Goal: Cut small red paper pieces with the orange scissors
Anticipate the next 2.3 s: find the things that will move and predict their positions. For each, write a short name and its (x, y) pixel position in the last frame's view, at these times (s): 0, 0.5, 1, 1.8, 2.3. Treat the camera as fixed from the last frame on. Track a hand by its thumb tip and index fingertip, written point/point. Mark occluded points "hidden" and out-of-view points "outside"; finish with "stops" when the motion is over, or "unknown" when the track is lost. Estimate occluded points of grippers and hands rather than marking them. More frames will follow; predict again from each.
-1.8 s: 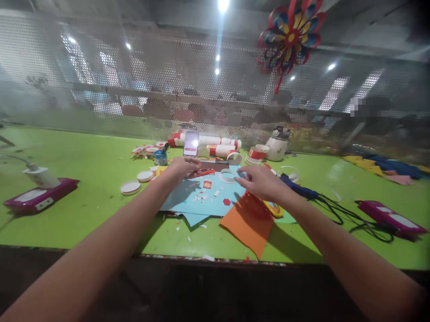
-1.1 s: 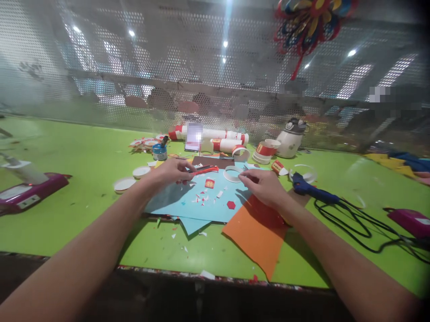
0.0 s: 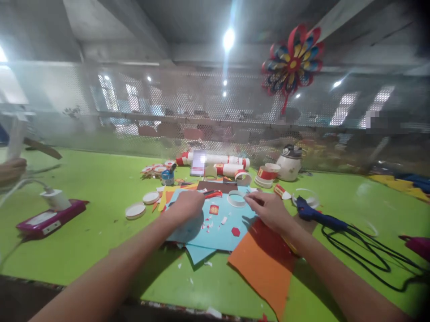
orange and yellow handled scissors: (273, 232) (273, 232) (273, 232) (271, 224) (270, 216)
right hand: (243, 200)/(244, 202) (219, 178)/(216, 181) (270, 221)/(270, 218) (274, 232)/(263, 211) (267, 217)/(266, 214)

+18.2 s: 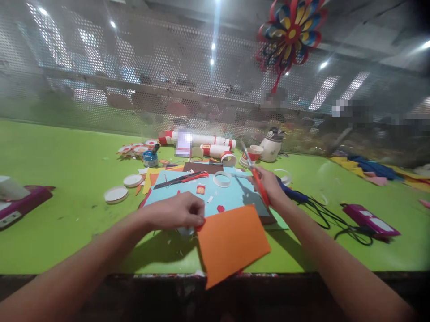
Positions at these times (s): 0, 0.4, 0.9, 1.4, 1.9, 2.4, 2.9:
orange and yellow handled scissors: (256, 178) (247, 184) (249, 188) stops
small red paper piece: (200, 224) (157, 234) (153, 241) (152, 240) (136, 223) (141, 205) (141, 197)
orange paper sheet: (232, 242) (189, 255) (181, 259) (180, 248) (231, 255) (224, 255) (166, 263)
light blue paper sheet: (205, 195) (205, 195) (205, 195) (205, 195) (205, 195) (201, 203) (199, 200)
left hand: (201, 227)/(199, 228) (161, 234)/(155, 239) (160, 238)/(152, 245) (156, 236)/(152, 240) (140, 217)/(137, 225) (144, 203)/(139, 207) (143, 193)/(137, 198)
right hand: (247, 174)/(247, 170) (246, 183)/(246, 178) (215, 293)/(189, 274) (204, 268)/(185, 254) (243, 281)/(230, 266) (250, 270)/(233, 259) (193, 269)/(179, 264)

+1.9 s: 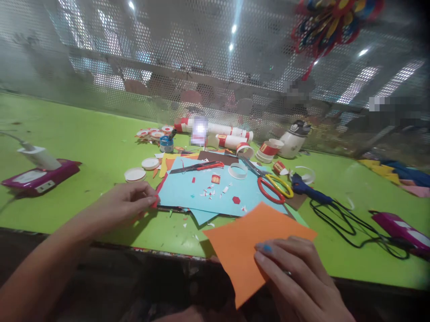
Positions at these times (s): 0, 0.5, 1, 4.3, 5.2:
small red paper piece: (155, 202) (162, 185) (162, 178) (231, 185) (218, 165)
orange paper sheet: (255, 246) (250, 245) (194, 244) (202, 212) (217, 214)
light blue paper sheet: (216, 190) (222, 191) (221, 187) (232, 186) (232, 186)
left hand: (160, 198)/(156, 204) (165, 184)/(160, 187) (164, 174)/(159, 178) (235, 183)/(231, 187) (224, 160)/(219, 166)
right hand: (267, 274)/(254, 257) (275, 264)/(262, 250) (218, 254)/(204, 247) (236, 188)/(235, 178) (275, 191)/(266, 173)

